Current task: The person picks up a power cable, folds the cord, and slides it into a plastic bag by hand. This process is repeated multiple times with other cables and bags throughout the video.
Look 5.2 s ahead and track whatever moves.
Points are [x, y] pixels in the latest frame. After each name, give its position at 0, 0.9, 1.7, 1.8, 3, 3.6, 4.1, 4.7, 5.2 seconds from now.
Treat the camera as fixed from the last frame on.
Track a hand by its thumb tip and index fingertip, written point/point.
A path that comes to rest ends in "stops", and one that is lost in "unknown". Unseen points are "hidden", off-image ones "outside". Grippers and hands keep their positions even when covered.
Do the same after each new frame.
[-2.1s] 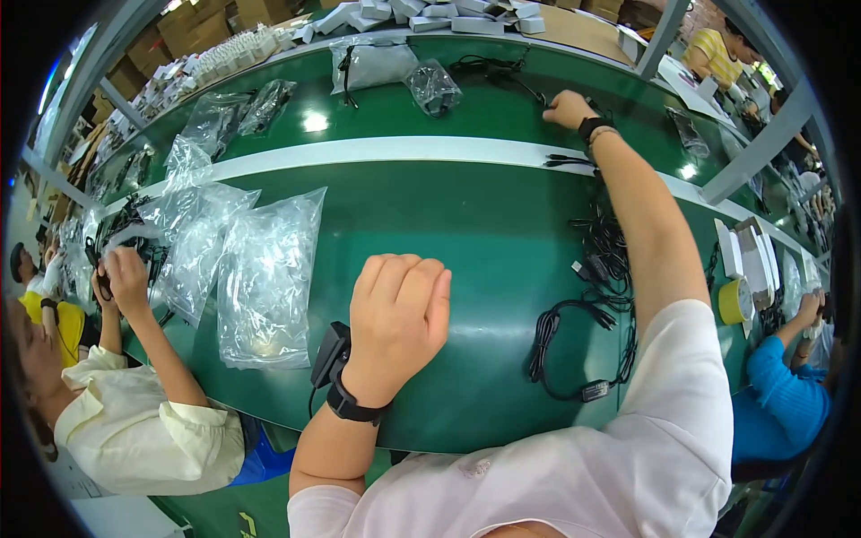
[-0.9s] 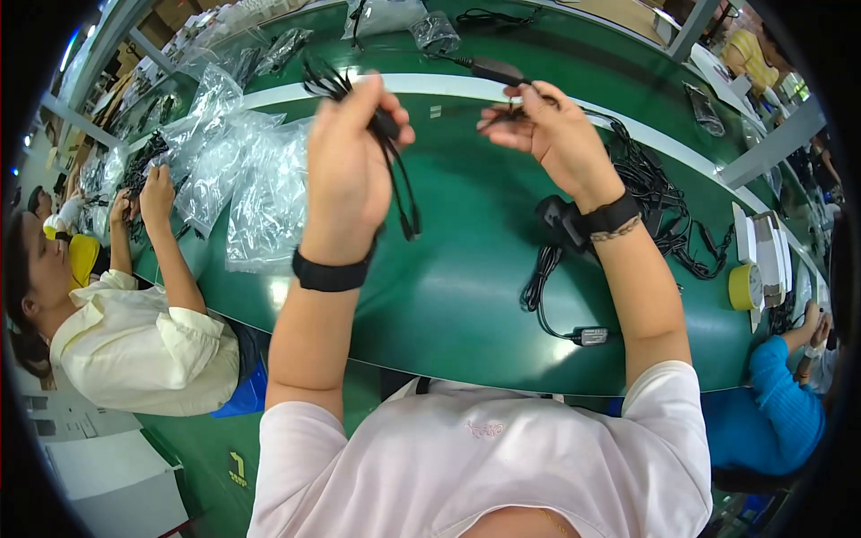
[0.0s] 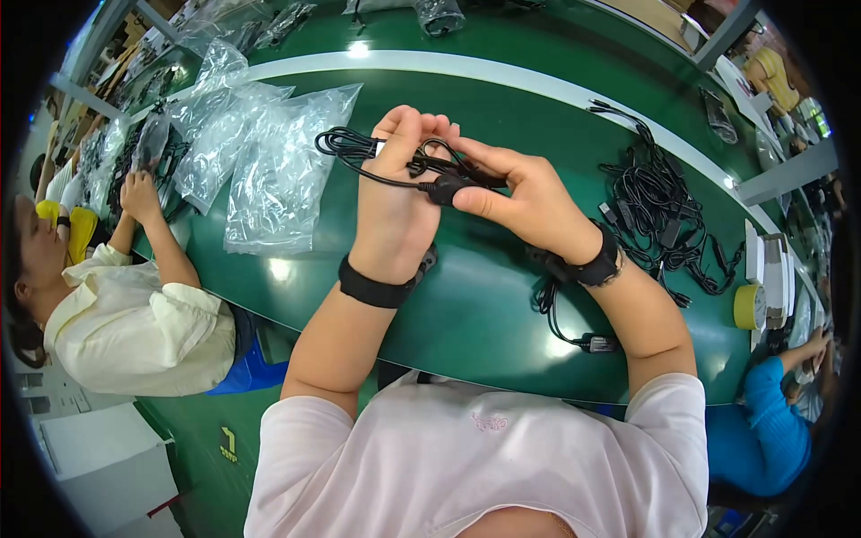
black USB power cable: [410, 164] [470, 139] [286, 124] [276, 141] [565, 81] [530, 124] [509, 140] [489, 142] [482, 151]
small clear plastic bag: hidden hidden [279, 211] [272, 218] [505, 116] [434, 130] [415, 128] [379, 111] [384, 119]
left hand: [412, 112]/[414, 111] [454, 158]/[441, 147] [273, 223]/[270, 217] [272, 226]/[271, 225] [455, 140]/[464, 99] [387, 123]/[373, 122] [386, 123]/[381, 123] [445, 140]/[439, 137] [469, 160]/[466, 155]
right hand: [463, 202]/[454, 139] [495, 195]/[475, 168] [277, 131]/[276, 143] [267, 145]/[266, 157] [589, 80]/[565, 82] [552, 134]/[513, 118] [538, 154]/[525, 129] [521, 151]/[516, 127] [503, 155]/[497, 131]

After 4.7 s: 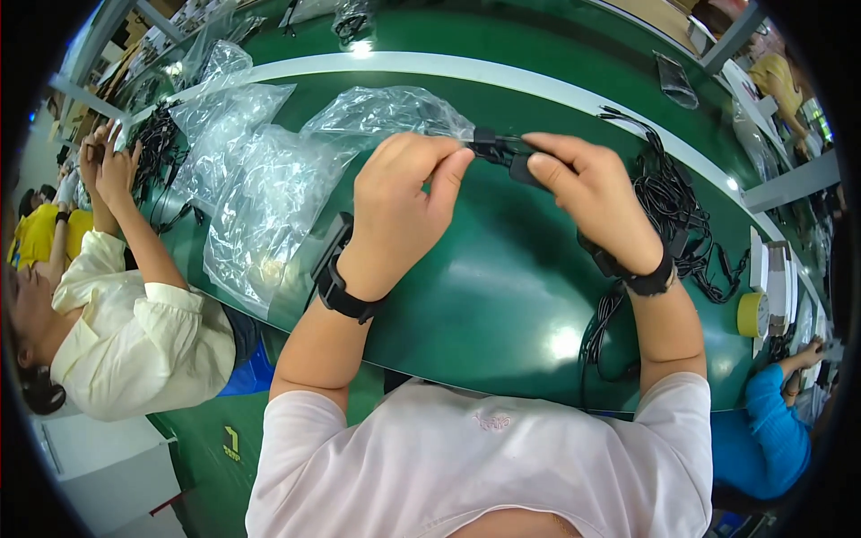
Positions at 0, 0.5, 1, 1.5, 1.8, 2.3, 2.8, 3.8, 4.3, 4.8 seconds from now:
black USB power cable: [500, 151] [489, 160] [497, 137] [495, 152] [518, 151] [483, 115] [545, 33] [450, 9] stops
small clear plastic bag: [387, 118] [389, 127] [469, 113] [486, 149] [498, 139] [481, 119] [544, 36] [449, 7] stops
large clear bag of small bags: [753, 141] [753, 141] [753, 141] [753, 141] [753, 141] [753, 141] [753, 141] [753, 141] [727, 111] [727, 101]
left hand: [461, 154]/[455, 151] [484, 175]/[482, 171] [523, 218]/[531, 207] [547, 233]/[540, 229] [467, 165]/[463, 160] [403, 142]/[407, 140] [389, 140]/[370, 119] [475, 173]/[472, 149] [490, 185]/[482, 157] [495, 184]/[489, 162]
right hand: [537, 166]/[531, 139] [520, 170]/[514, 145] [541, 158]/[515, 161] [516, 173]/[503, 103] [548, 196]/[508, 84] [487, 142]/[445, 70] outside [720, 145]/[722, 128] [738, 141]/[757, 163] [734, 129]/[736, 135]

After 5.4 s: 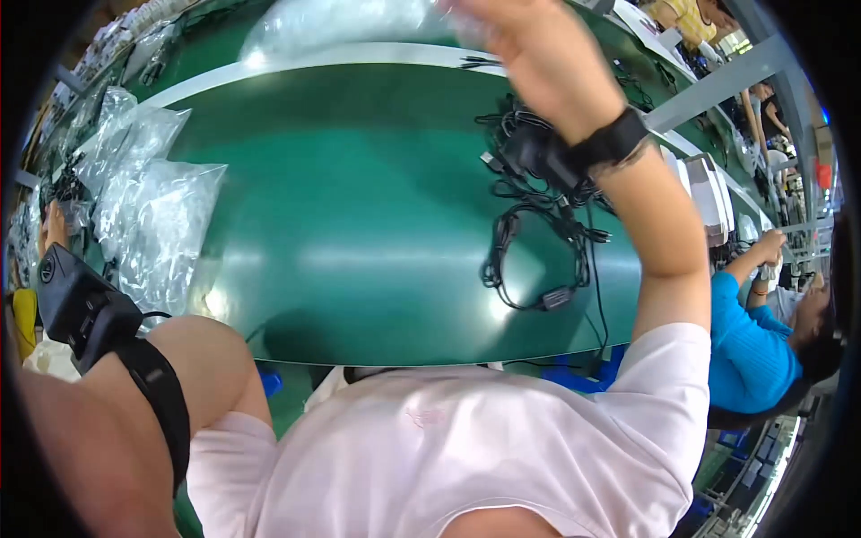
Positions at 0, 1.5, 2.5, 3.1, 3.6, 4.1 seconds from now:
large clear bag of small bags: [347, 24] [305, 145] [287, 145] stops
black USB power cable: hidden [599, 94] [595, 74] [647, 55] [463, 57] [310, 156]
left hand: [107, 424]/[64, 342] [280, 104]/[256, 76] [361, 189]/[365, 163] [364, 185]/[365, 161] [439, 188]/[407, 101] [261, 120]/[300, 95]
right hand: outside [395, 194]/[351, 171] [582, 70]/[590, 58] unknown

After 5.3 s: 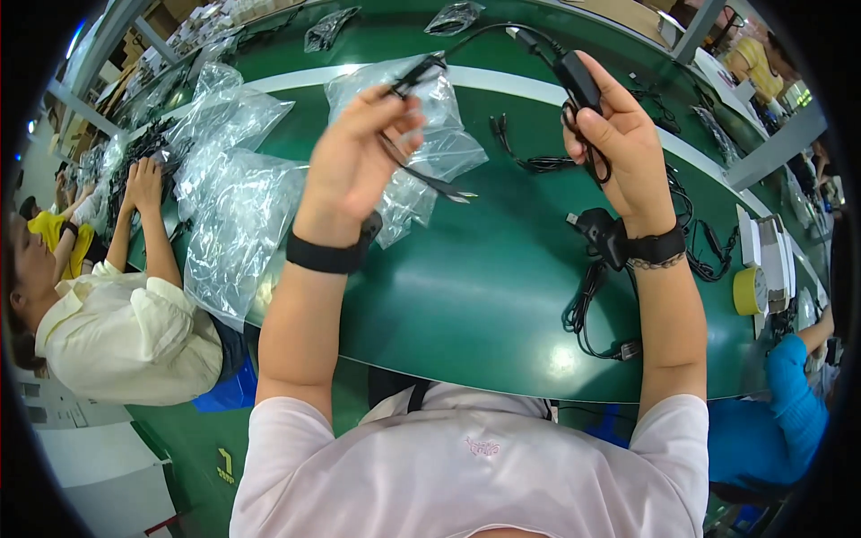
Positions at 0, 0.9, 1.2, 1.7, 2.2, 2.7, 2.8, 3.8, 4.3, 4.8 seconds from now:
black USB power cable: [498, 74] [425, 140] [420, 155] [425, 173] [417, 162] [524, 107] [518, 108] [452, 159] [583, 118] [542, 170]
small clear plastic bag: hidden hidden hidden hidden hidden hidden hidden hidden [392, 204] [410, 278]
left hand: [386, 102]/[395, 89] [432, 109]/[450, 120] [450, 129]/[440, 131] [458, 137]/[451, 135] [401, 94]/[384, 66] [407, 222]/[404, 188] [413, 219]/[408, 176] [450, 124]/[431, 114] [388, 231]/[376, 192] [376, 234]/[373, 227]
right hand: [582, 113]/[574, 59] [488, 199]/[477, 141] [523, 252]/[502, 176] [466, 216]/[456, 152] [479, 210]/[462, 197] [529, 134]/[509, 136] [525, 142]/[506, 145] [467, 214]/[471, 138] [581, 116]/[565, 120] [539, 164]/[518, 164]

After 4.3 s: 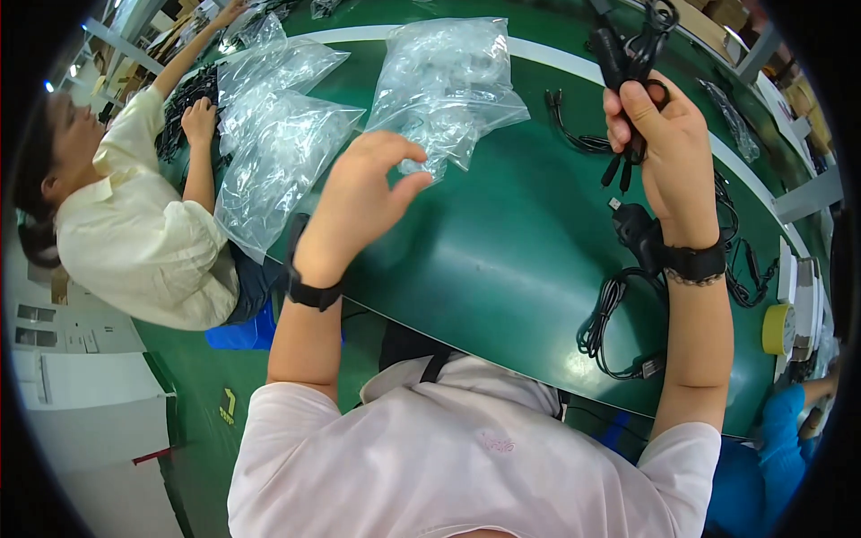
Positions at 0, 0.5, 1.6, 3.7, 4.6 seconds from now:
black USB power cable: [630, 78] [578, 107] [602, 77] [528, 146] [568, 123]
small clear plastic bag: [430, 151] [433, 219] [486, 144] [421, 131] [518, 71]
left hand: [422, 177]/[416, 136] [405, 167]/[404, 161] [406, 155]/[401, 141] [446, 70]/[427, 98] [577, 182]/[568, 173]
right hand: [629, 81]/[613, 84] [582, 118]/[562, 120] [597, 82]/[593, 92] [556, 163]/[511, 163] [575, 134]/[570, 138]

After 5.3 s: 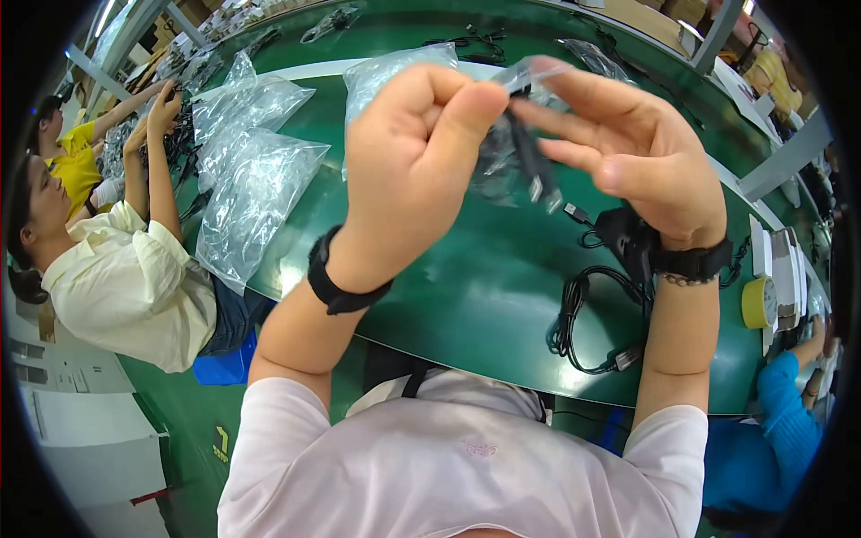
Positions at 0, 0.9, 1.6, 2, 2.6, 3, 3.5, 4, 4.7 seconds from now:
black USB power cable: [522, 145] [508, 167] [537, 213] [490, 174] [472, 181] [513, 62] [638, 63] [642, 70] [642, 70]
small clear plastic bag: [511, 134] [495, 160] [537, 211] [480, 154] [469, 159] [508, 61] [635, 59] [642, 70] [642, 70]
black USB power cable: hidden [597, 52] [597, 52] [597, 52] [597, 52] [597, 52] [597, 52] [533, 2] outside
left hand: [494, 95]/[488, 117] [480, 13]/[481, 55] [542, 86]/[529, 124] [457, 49]/[452, 101] [429, 76]/[432, 113] [413, 84]/[431, 81] [430, 129]/[425, 114] [425, 128]/[420, 115] [490, 74]/[500, 41]
right hand: [604, 165]/[533, 77] [580, 112]/[545, 93] [519, 159]/[547, 120] [549, 227]/[518, 163] [515, 174]/[499, 139] [584, 73]/[572, 63] [665, 94]/[663, 89] [590, 34]/[593, 37] outside

